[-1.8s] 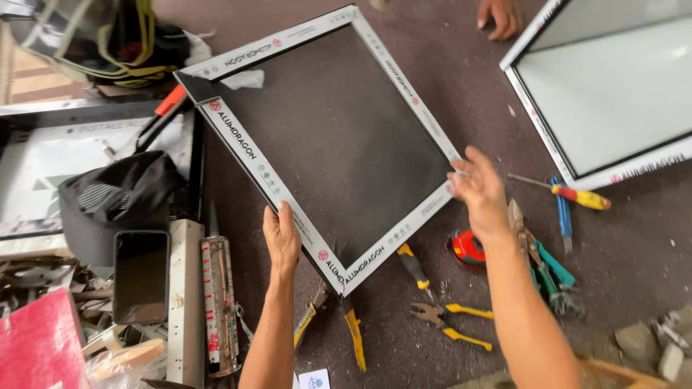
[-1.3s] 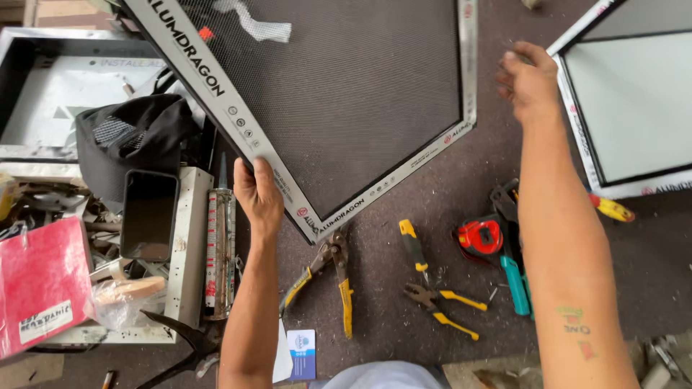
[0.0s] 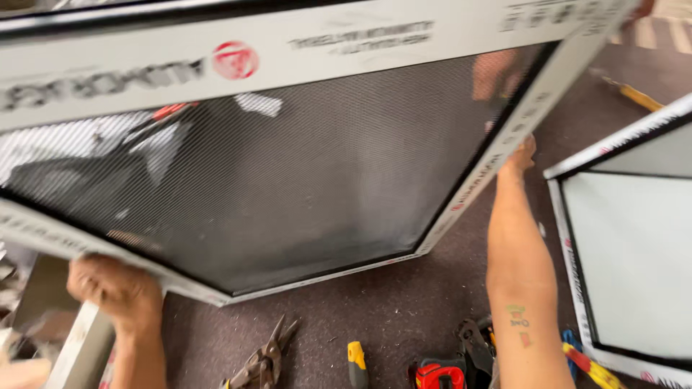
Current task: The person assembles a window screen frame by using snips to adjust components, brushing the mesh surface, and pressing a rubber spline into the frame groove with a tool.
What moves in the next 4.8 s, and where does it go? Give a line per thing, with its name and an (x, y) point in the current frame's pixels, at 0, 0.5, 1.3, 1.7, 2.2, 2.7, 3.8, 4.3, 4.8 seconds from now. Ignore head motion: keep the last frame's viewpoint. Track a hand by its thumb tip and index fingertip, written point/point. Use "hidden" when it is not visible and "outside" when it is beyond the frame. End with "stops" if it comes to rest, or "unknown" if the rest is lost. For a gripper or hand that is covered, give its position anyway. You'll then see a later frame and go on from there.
aluminum mesh screen frame: (314, 173) (274, 190) (184, 222) (177, 234) (210, 234) (217, 211) (204, 230) (187, 242) outside
blue and yellow paintbrush: hidden (490, 210) (206, 322) (215, 350) (248, 339) (442, 291) (298, 328) (496, 252) (552, 312)
left hand: (88, 266)/(115, 283) (20, 244)/(59, 266) (9, 245)/(67, 242) outside/(61, 245) (6, 224)/(57, 207) outside/(60, 224) (5, 282)/(70, 237) outside/(60, 244) outside
right hand: (497, 129)/(517, 126) (480, 209)/(467, 210) (151, 296)/(159, 284) (202, 337)/(190, 329) (305, 287)/(313, 282) (381, 272)/(387, 262) (319, 295)/(330, 293) (425, 249)/(435, 234) (478, 320)/(499, 296)

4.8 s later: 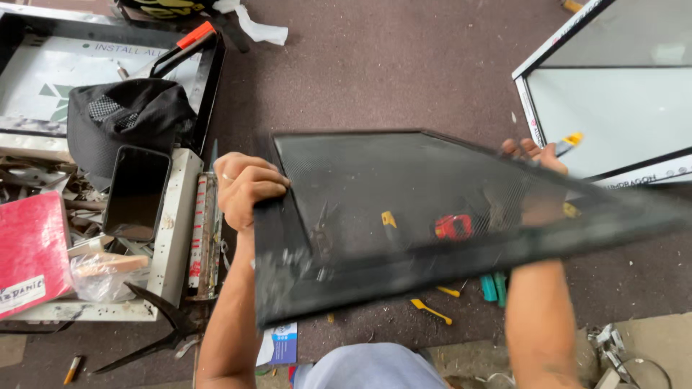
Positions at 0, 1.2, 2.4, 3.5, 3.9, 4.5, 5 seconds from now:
aluminum mesh screen frame: (422, 205) (332, 78) (321, 73) (319, 77) (323, 68) (309, 44) (313, 32)
blue and yellow paintbrush: (554, 150) (416, 139) (343, 145) (308, 227) (322, 207) (436, 133) (403, 163)
left hand: (270, 196)/(276, 185) (227, 117)/(235, 123) (216, 114)/(232, 128) (220, 108)/(234, 124) (223, 109)/(236, 126) (227, 107)/(239, 126) (229, 104)/(240, 123)
right hand: (501, 170)/(515, 148) (384, 141)/(384, 129) (315, 149)/(312, 138) (311, 207)/(302, 200) (329, 182)/(327, 176) (432, 105)/(433, 93) (411, 146)/(413, 142)

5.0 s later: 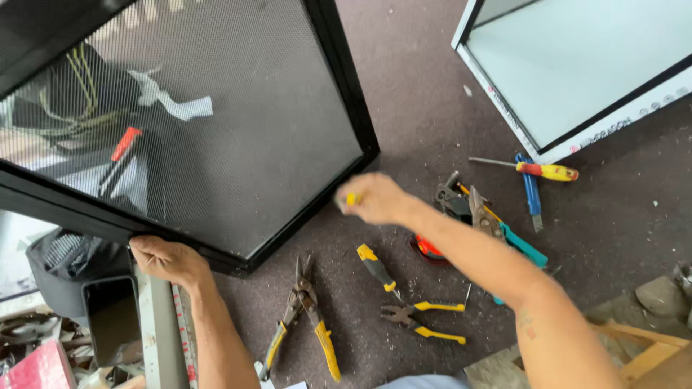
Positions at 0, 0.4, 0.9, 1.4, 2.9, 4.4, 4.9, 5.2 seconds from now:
aluminum mesh screen frame: (195, 124) (201, 122) (201, 120) (215, 127) (391, 333) (332, 228) (340, 241) (364, 239)
blue and yellow paintbrush: (351, 199) (428, 143) (469, 136) stops
left hand: (137, 241)/(164, 244) (144, 246)/(168, 257) (149, 270)/(176, 280) (139, 285)/(170, 290) (275, 370)/(253, 364) (225, 206)/(223, 210) (253, 190)/(234, 173) (275, 168)/(258, 149)
right hand: (341, 192)/(342, 187) (417, 139)/(442, 121) (348, 96)/(357, 83) (356, 96)/(367, 82) (441, 217)/(471, 195) (498, 306)/(544, 252) (444, 280)/(470, 255) (451, 293)/(467, 276)

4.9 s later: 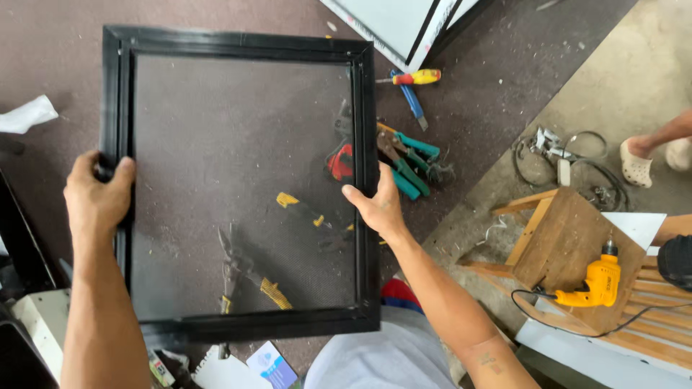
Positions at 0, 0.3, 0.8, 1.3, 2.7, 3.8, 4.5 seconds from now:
aluminum mesh screen frame: (243, 184) (265, 174) (356, 205) (560, 208) (464, 235) (366, 195) (322, 200)
yellow-handled tin snips: (243, 279) (243, 279) (243, 279) (243, 279) (243, 279) (187, 239) (172, 252)
red tape measure: (342, 162) (342, 162) (342, 162) (342, 162) (287, 178) (219, 156) hidden
green-handled rusty snips: (400, 160) (400, 160) (400, 160) (400, 160) (323, 156) (262, 140) hidden
teal-handled black riveter: (398, 180) (398, 180) (398, 180) (398, 180) (329, 191) (253, 155) hidden
left hand: (130, 160)/(101, 151) (146, 127)/(119, 113) (270, 156)/(253, 145) (397, 209)/(389, 190) (354, 163)/(351, 150) (228, 270)/(208, 253) (377, 296)/(362, 280)
right hand: (348, 187)/(364, 160) (360, 199)/(370, 182) (453, 207)/(454, 199) (657, 240)/(646, 234) (538, 260)/(542, 250) (430, 225)/(441, 221) (402, 248)/(397, 222)

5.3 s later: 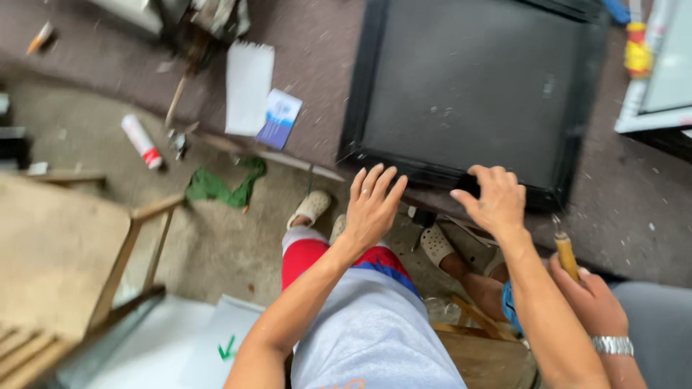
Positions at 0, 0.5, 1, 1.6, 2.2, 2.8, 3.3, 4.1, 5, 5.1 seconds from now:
translucent white plastic bag: hidden hidden hidden hidden (368, 254) (393, 226) (451, 156) (483, 76) outside outside
left hand: (391, 200)/(401, 180) (264, 323)/(258, 329) (222, 244)/(217, 239) (250, 245)/(246, 237) (341, 269)/(343, 214) (372, 203)/(379, 187) (425, 143)/(413, 85) (480, 62)/(470, 67) outside (443, 30)/outside
right hand: (459, 194)/(475, 174) (462, 194)/(468, 195) (365, 225)/(374, 224) (390, 192)/(391, 195) (411, 278)/(391, 264) (491, 271)/(471, 242) (490, 172)/(489, 144) (444, 112)/(460, 108) (416, 41)/(447, 14) (421, 39)/(444, 17)

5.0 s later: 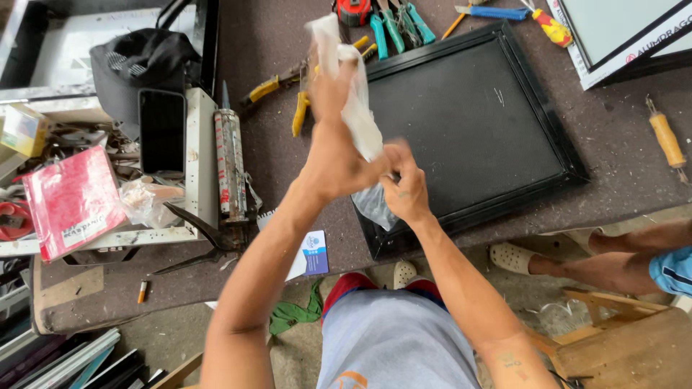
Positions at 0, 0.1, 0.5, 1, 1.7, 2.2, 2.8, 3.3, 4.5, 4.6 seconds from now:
translucent white plastic bag: (362, 135) (360, 122) (327, 148) (334, 117) (330, 160) (295, 141) (271, 157) (168, 120) hidden hidden
black rubber spline: hidden hidden hidden hidden hidden hidden (302, 147) (249, 74) (270, 56) (268, 58)
left hand: (386, 146)/(379, 96) (391, 180)/(398, 118) (321, 144)/(332, 127) (337, 154)/(328, 135) (289, 203)/(288, 189) (234, 181)/(245, 169) (191, 189)/(212, 169) (277, 123)/(223, 62) unknown
right hand: (375, 171)/(385, 148) (378, 168)/(384, 149) (374, 156)/(374, 151) (339, 167)/(344, 155) (414, 176)/(411, 171) (396, 162)/(390, 156) (315, 152)/(306, 137) (268, 53)/(272, 46) outside outside

